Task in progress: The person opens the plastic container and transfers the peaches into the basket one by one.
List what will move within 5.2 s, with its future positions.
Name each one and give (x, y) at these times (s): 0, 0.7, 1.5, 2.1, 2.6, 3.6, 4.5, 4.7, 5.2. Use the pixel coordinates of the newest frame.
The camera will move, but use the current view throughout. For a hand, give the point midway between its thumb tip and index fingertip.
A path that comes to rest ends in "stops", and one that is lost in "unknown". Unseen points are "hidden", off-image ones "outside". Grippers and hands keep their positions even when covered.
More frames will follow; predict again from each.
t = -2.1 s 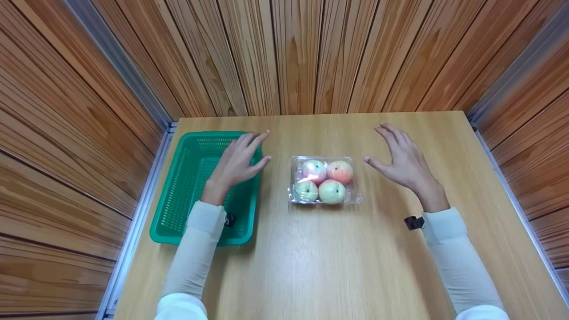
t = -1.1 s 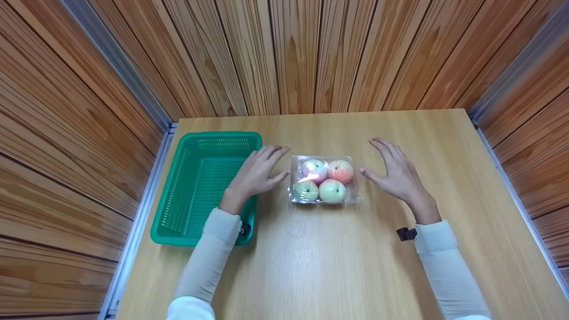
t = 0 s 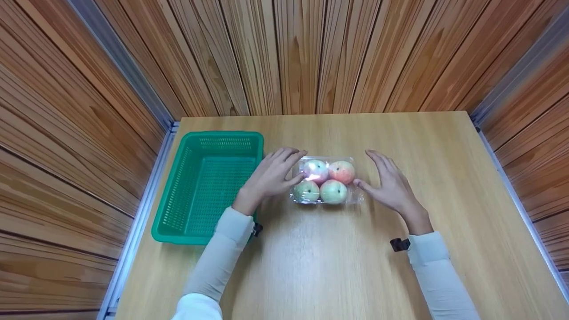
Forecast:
left hand: (310, 165) (318, 170) (324, 182) (325, 188) stops
right hand: (365, 167) (362, 175) (360, 182) (358, 187) stops

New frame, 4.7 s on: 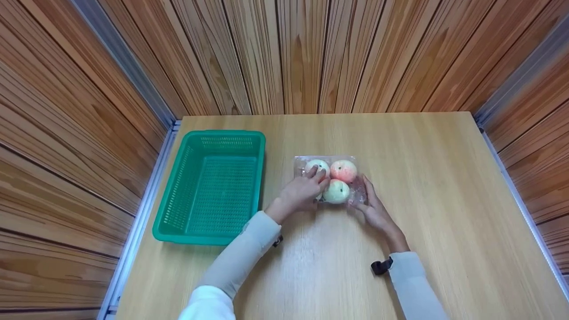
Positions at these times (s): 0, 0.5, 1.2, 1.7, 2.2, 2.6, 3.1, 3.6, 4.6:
left hand: (327, 193) (327, 191) (327, 191) (327, 190) (328, 190) (329, 190) (330, 185) (329, 173) (328, 167)

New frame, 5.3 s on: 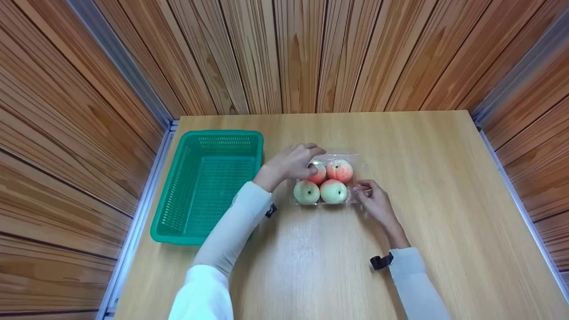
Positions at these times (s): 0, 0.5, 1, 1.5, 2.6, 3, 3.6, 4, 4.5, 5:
clear plastic clamshell container: (325, 178) (325, 177) (325, 175) (326, 173) (326, 167) stops
left hand: (324, 162) (319, 153) (311, 146) (307, 138) (302, 124) (301, 127) (305, 129) (309, 135) (315, 143) (318, 147)

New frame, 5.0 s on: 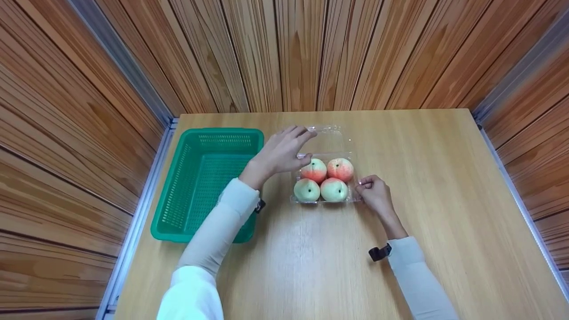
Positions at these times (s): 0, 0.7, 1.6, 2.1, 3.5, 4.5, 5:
left hand: (319, 146) (319, 159) (323, 174) (322, 180) (318, 191) stops

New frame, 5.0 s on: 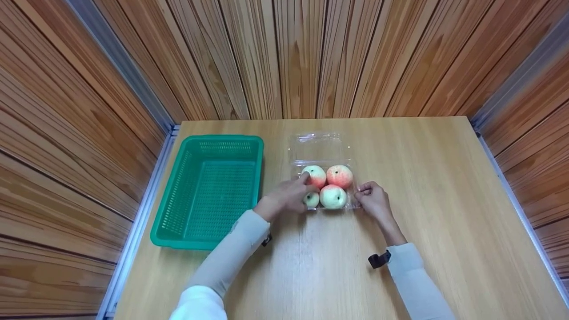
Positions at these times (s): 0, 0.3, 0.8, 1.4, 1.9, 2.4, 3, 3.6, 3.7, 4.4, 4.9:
pale green peach: (309, 198) (308, 197) (308, 198) (309, 198) (308, 197) (309, 196) (309, 195) (307, 192) (307, 191) (307, 186) (308, 184)
left hand: (319, 202) (318, 202) (320, 201) (321, 202) (321, 203) (322, 201) (321, 198) (318, 195) (318, 194) (319, 189) (320, 187)

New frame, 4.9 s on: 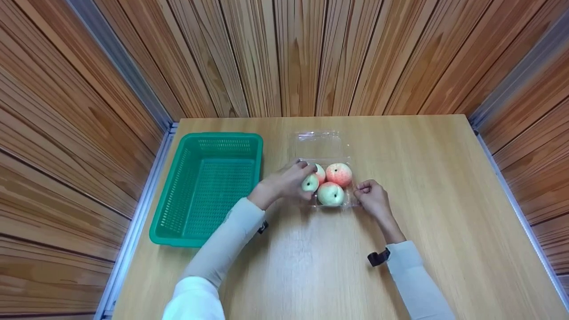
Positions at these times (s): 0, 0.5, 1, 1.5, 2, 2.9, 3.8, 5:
pale green peach: (308, 182) (307, 180) (306, 177) (306, 174) (304, 171) (299, 163) (290, 156) (278, 147)
left hand: (319, 185) (319, 183) (320, 180) (319, 177) (319, 176) (313, 168) (305, 160) (292, 151)

